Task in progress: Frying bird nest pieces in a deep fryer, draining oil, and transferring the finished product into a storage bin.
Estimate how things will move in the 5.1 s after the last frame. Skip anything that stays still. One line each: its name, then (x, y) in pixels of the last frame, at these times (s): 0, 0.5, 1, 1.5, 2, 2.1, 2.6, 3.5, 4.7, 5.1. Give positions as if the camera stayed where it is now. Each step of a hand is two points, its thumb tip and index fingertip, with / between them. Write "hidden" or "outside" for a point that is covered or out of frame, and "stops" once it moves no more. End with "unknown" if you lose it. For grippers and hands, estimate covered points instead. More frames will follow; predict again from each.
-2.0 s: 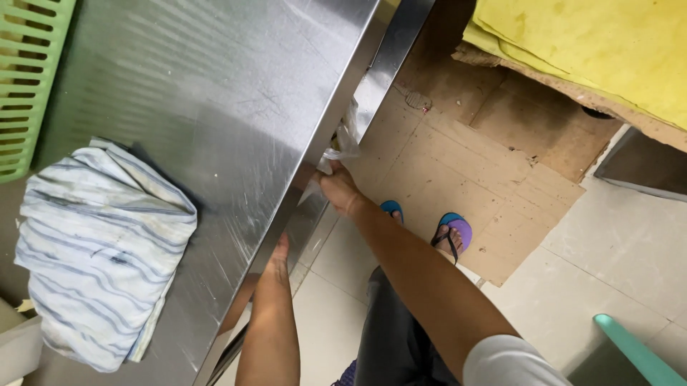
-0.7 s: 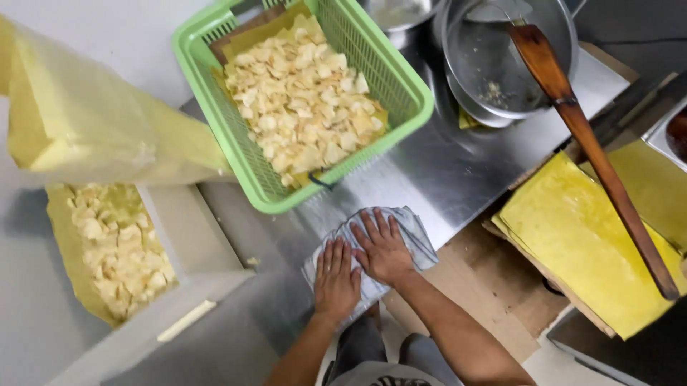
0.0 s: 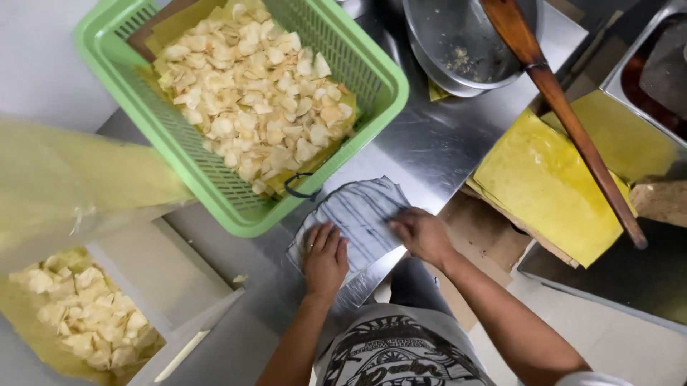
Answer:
blue-striped white towel: (354, 227) (341, 224) (342, 215) (339, 213) (343, 216) (342, 216) (347, 220) (378, 193) (361, 218) (361, 218)
left hand: (349, 241)/(339, 226) (358, 230)/(336, 214) (366, 218)/(336, 199) (364, 218)/(335, 193) (353, 215)/(336, 195) (351, 218)/(336, 197) (363, 236)/(341, 210) (274, 321)/(252, 303) (153, 292)/(111, 281) (113, 353)/(52, 329)
right hand: (385, 224)/(384, 220) (356, 190)/(358, 167) (356, 201)/(346, 181) (345, 217)/(332, 180) (355, 203)/(350, 181) (367, 210)/(356, 184) (389, 216)/(391, 201) (384, 163)/(385, 152) (369, 159)/(388, 148) (20, 255)/outside

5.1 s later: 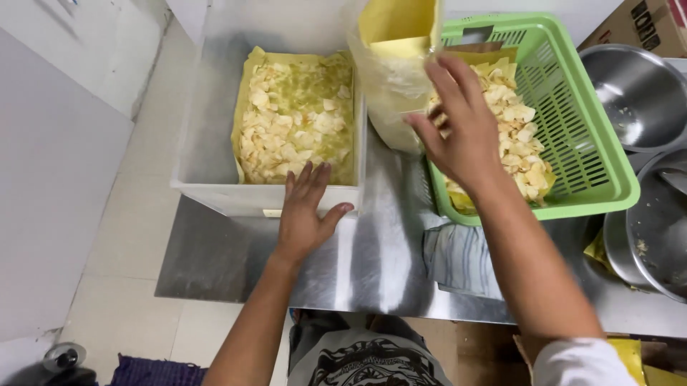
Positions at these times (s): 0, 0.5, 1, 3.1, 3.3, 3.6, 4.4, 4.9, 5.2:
clear plastic bag lined with yellow paper: (395, 70) (410, 82) (428, 108) (428, 108) (428, 108) (428, 108) (428, 108) (423, 76) (421, 45)
translucent plastic bin lined with yellow paper: (279, 118) (279, 118) (279, 118) (279, 118) (279, 118) (279, 118) (279, 118) (294, 108) (292, 118)
left hand: (350, 208)/(329, 169) (199, 300)/(198, 279) (215, 310)/(209, 290) unknown
right hand: (410, 114)/(430, 64) (421, 20)/(424, 20) (396, 209)/(399, 205) (221, 131)/(257, 130) (226, 145)/(256, 134) (242, 153)/(269, 137) (311, 111)/(334, 117) (390, 31)/(417, 21) (390, 17)/(379, 18)

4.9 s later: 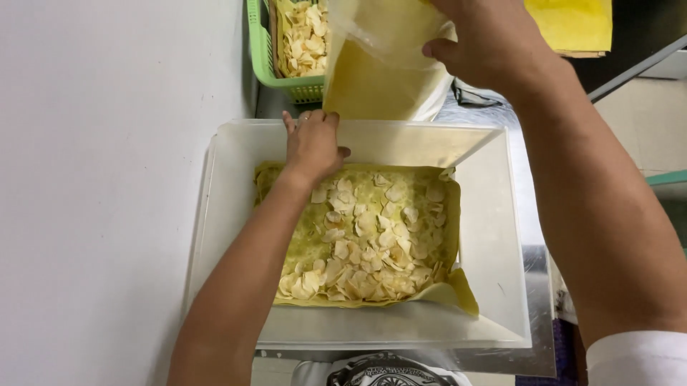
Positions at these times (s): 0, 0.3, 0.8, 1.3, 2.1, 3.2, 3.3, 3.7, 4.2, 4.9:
clear plastic bag lined with yellow paper: (386, 59) (403, 35) (424, 55) (418, 114) stops
bunch of pale fried chips: (365, 247) (365, 247) (365, 247) (365, 247) (360, 259) (360, 264) (359, 262) (359, 252) (359, 225) (461, 87)
left hand: (351, 150)/(334, 126) (343, 152)/(335, 119) (337, 83)/(339, 64) (326, 183)/(316, 168) (328, 230)/(305, 230) (343, 238)/(333, 253) (343, 235)/(333, 250) (360, 234)/(339, 238) (370, 209)/(354, 194) unknown
right hand: (429, 50)/(432, 12) (476, 22)/(482, 33) (435, 122)/(431, 109) (402, 198)/(408, 182) (404, 234)/(415, 230) (380, 236)/(396, 247) (376, 235)/(394, 244) (360, 262)/(371, 233) (360, 243)/(373, 193) (435, 86)/(453, 62)

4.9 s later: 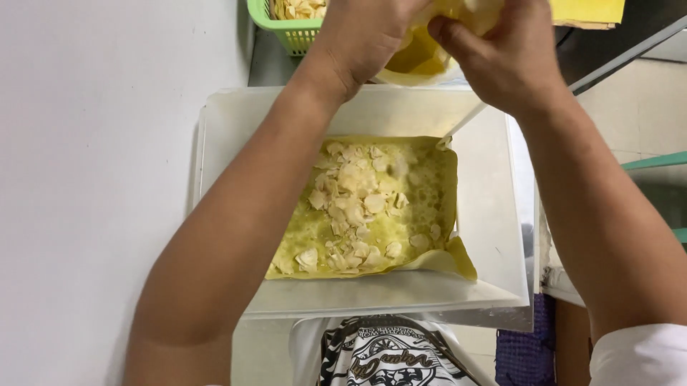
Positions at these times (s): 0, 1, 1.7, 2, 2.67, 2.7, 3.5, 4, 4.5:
bunch of pale fried chips: (456, 13) (354, 199) (351, 224) (358, 232) (351, 196) (350, 191) (349, 225) (349, 225) (349, 242)
right hand: (430, 23)/outside (396, 169)/(398, 159) (361, 206)/(355, 187) (395, 194)/(407, 184) (347, 186)/(361, 174) (349, 184)/(362, 170) (449, 46)/(451, 22) (362, 170)/(362, 155) (391, 212)/(392, 211)

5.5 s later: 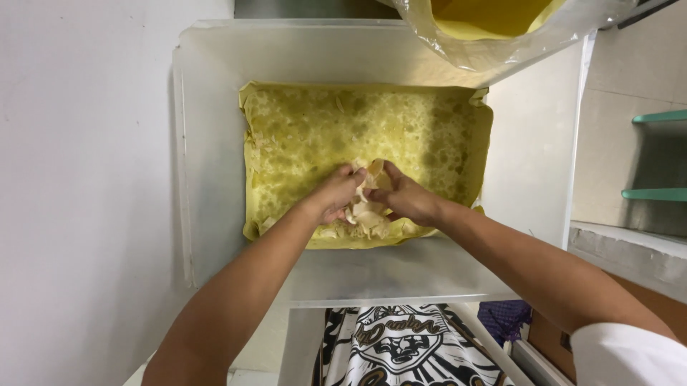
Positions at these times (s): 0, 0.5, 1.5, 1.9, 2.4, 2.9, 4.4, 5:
bunch of pale fried chips: (367, 198) (551, 13) (366, 205) (366, 205) (361, 221) (353, 218) outside hidden
left hand: (361, 168)/(358, 170) (547, 21)/(539, 14) (529, 6)/outside (359, 162)/(356, 157) (311, 226)/(299, 224) (308, 211)/(297, 208) outside (318, 159)/(329, 130)
right hand: (364, 192)/(375, 161) (502, 91)/outside (434, 157)/(420, 152) (387, 135)/(393, 104) (400, 201)/(396, 186) (396, 221)/(407, 205) outside (361, 177)/(350, 156)

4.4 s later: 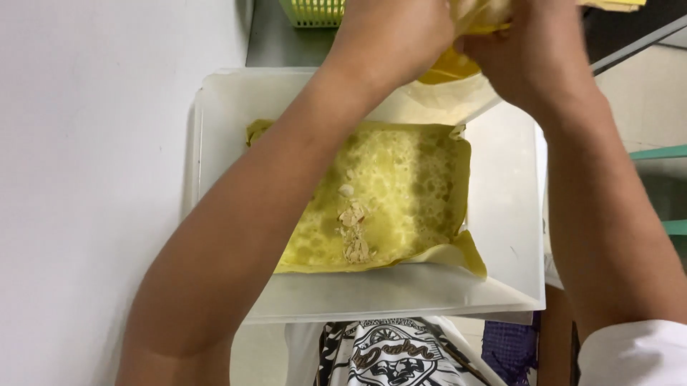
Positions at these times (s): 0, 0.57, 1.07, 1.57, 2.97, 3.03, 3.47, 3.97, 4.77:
left hand: (438, 4)/(432, 19) (313, 176)/(322, 153) (281, 231)/(286, 210) (329, 301)/(318, 262) (487, 309)/(479, 293) (531, 305)/(522, 287) (507, 241)/(470, 233) (502, 242)/(477, 241) (520, 140)/(513, 96)
right hand: (463, 46)/(473, 6) (352, 203)/(342, 185) (364, 196)/(359, 194) unknown

